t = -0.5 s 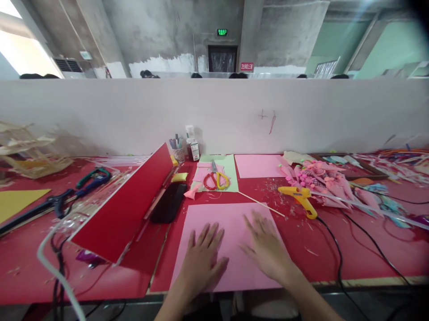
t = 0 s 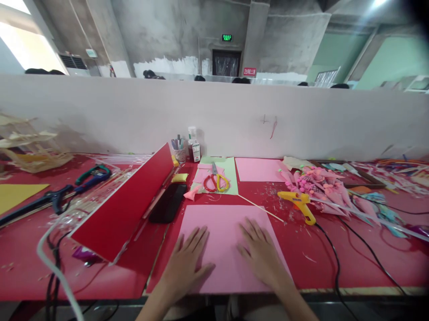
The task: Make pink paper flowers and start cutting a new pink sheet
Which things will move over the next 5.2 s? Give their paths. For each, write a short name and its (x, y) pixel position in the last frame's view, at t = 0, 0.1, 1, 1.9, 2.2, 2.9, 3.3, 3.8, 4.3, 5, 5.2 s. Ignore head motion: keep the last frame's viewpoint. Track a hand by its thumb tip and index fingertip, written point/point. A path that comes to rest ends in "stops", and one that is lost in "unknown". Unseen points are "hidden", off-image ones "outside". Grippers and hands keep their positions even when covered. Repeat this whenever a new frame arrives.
large pink paper sheet: (223, 244) (223, 244) (242, 227) (243, 219) (229, 238) (229, 241) (229, 241) (229, 241) (229, 241) (228, 244) (229, 251)
pale pink pen: hidden hidden hidden hidden hidden (159, 198) (173, 193) (260, 275) (263, 254) (258, 243) (261, 219)
left hand: (211, 263)/(211, 233) (202, 266)/(203, 235) (197, 253)/(195, 227) (208, 238)/(205, 216) (155, 213)/(160, 203) (149, 212)/(152, 218) (164, 211)/(162, 213) (239, 295)/(231, 291) (175, 263)/(190, 247) (186, 257)/(189, 238) (182, 259)/(185, 239)
right hand: (240, 245)/(239, 224) (252, 240)/(251, 222) (262, 245)/(255, 255) (265, 244)/(254, 231) (243, 273)/(225, 253) unknown

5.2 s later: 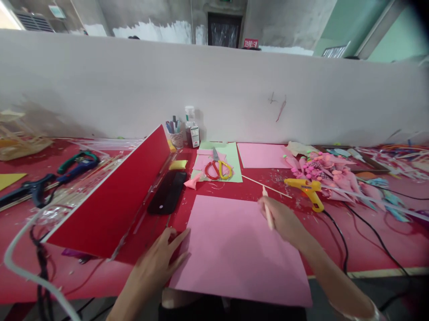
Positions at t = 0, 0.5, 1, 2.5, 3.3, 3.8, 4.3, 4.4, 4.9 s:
large pink paper sheet: (236, 243) (236, 241) (232, 235) (235, 225) stops
pale pink pen: (268, 209) (255, 179) (215, 164) (230, 226) (230, 226) (231, 213) (234, 198) (234, 207) (231, 198)
thin wooden stick: (266, 186) (251, 176) hidden (218, 163) stops
left hand: (185, 251)/(187, 231) (185, 251)/(186, 230) (191, 246)/(191, 227) (196, 236)/(196, 221) stops
right hand: (263, 209)/(258, 210) (258, 183)/(253, 181) (216, 168)/(212, 170) (222, 218)/(229, 231) (224, 219)/(226, 232) (228, 205)/(224, 216) (230, 199)/(226, 199) (231, 205)/(226, 205) (228, 196)/(224, 197)

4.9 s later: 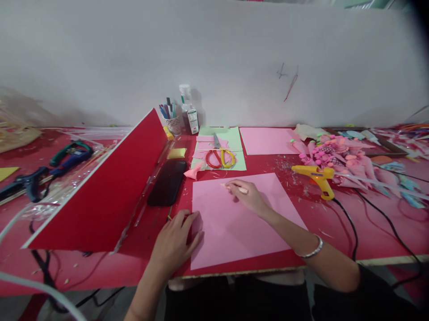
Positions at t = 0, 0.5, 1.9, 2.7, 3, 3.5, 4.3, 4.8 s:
large pink paper sheet: (241, 218) (243, 225) (241, 220) (241, 220) (238, 220) (257, 241) (254, 238) (254, 238)
pale pink pen: (235, 188) (233, 212) (248, 185) (250, 186) (271, 206) (288, 205) (235, 208) (255, 180)
left hand: (199, 231)/(198, 215) (207, 246)/(200, 225) (210, 248)/(201, 220) (210, 247)/(201, 220) (213, 253)/(202, 229) (211, 251)/(201, 226) (212, 239)/(210, 223) (211, 239)/(210, 223)
right hand: (232, 186)/(227, 188) (227, 211)/(227, 216) (244, 184)/(242, 187) (246, 185)/(243, 185) (261, 215)/(260, 205) (281, 207)/(272, 201) (228, 207)/(233, 216) (249, 178)/(251, 184)

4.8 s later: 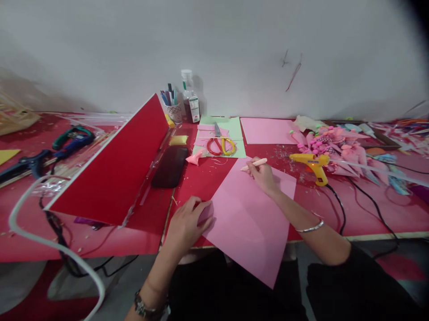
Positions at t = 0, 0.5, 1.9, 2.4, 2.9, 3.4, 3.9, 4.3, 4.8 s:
large pink paper sheet: (251, 214) (251, 214) (259, 229) (258, 212) (252, 192) stops
pale pink pen: (254, 165) (233, 185) (286, 199) (306, 188) (270, 198) (240, 182) (229, 164) (253, 154) (233, 167)
left hand: (211, 217)/(210, 204) (212, 217)/(210, 204) (214, 213)/(211, 197) (220, 176)/(216, 186) (210, 191)/(213, 184) (205, 203)/(216, 195) (207, 203)/(217, 197) (206, 204)/(217, 197) (204, 204)/(212, 191)
right hand: (248, 163)/(250, 169) (225, 184)/(230, 193) (279, 208)/(279, 204) (289, 194)/(291, 190) (266, 205)/(258, 198) (233, 179)/(237, 187) (222, 162)/(227, 169) (248, 151)/(252, 158) (227, 163)/(227, 171)

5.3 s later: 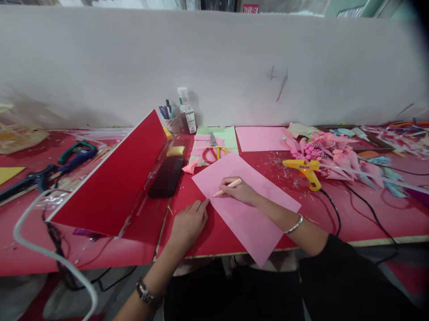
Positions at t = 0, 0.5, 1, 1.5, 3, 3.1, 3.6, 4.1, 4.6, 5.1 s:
large pink paper sheet: (245, 203) (245, 203) (245, 200) (249, 209) (244, 210) (245, 211) (253, 221) stops
pale pink pen: (227, 187) (247, 192) (249, 213) (273, 205) (255, 178) (269, 178) (277, 185) (242, 204) (251, 193) (275, 186)
left hand: (203, 211)/(206, 200) (201, 212)/(206, 201) (196, 211)/(203, 202) (187, 204)/(198, 189) (201, 211)/(205, 198) (201, 214)/(205, 203) (205, 238)/(215, 225) (200, 220)/(208, 207) stops
right hand: (221, 187)/(225, 193) (242, 191)/(240, 197) (239, 229)/(238, 214) (266, 210)/(260, 210) (250, 175)/(247, 179) (261, 175)/(257, 177) (270, 184)/(268, 181) (238, 205)/(232, 205) (247, 193)/(242, 191) (271, 186)/(268, 183)

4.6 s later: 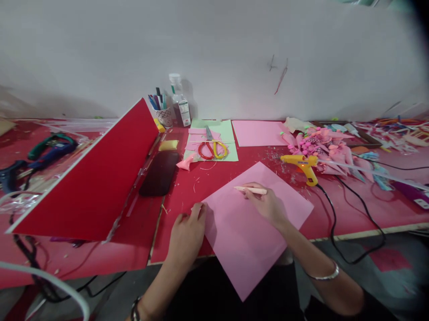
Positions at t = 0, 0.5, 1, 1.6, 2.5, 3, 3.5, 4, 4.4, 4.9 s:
large pink paper sheet: (253, 218) (253, 218) (253, 218) (247, 211) (243, 210) stops
pale pink pen: (251, 190) (275, 183) (285, 181) (278, 197) (246, 182) (236, 190) (237, 190) (238, 212) (283, 172) (301, 205)
left hand: (196, 219)/(204, 206) (194, 220)/(204, 205) (195, 220)/(203, 205) (189, 205)/(199, 190) (204, 213)/(200, 196) (204, 213)/(201, 196) (203, 213)/(200, 196) (203, 213)/(201, 196) (202, 209)/(201, 194) (212, 216)/(224, 206)
right hand: (247, 190)/(241, 188) (271, 182)/(267, 180) (280, 181)/(275, 176) (275, 206)/(272, 192) (246, 180)/(243, 181) (238, 188)/(234, 192) (239, 188)/(234, 193) (237, 208)/(237, 214) (276, 173)/(274, 171) (291, 203)/(284, 195)

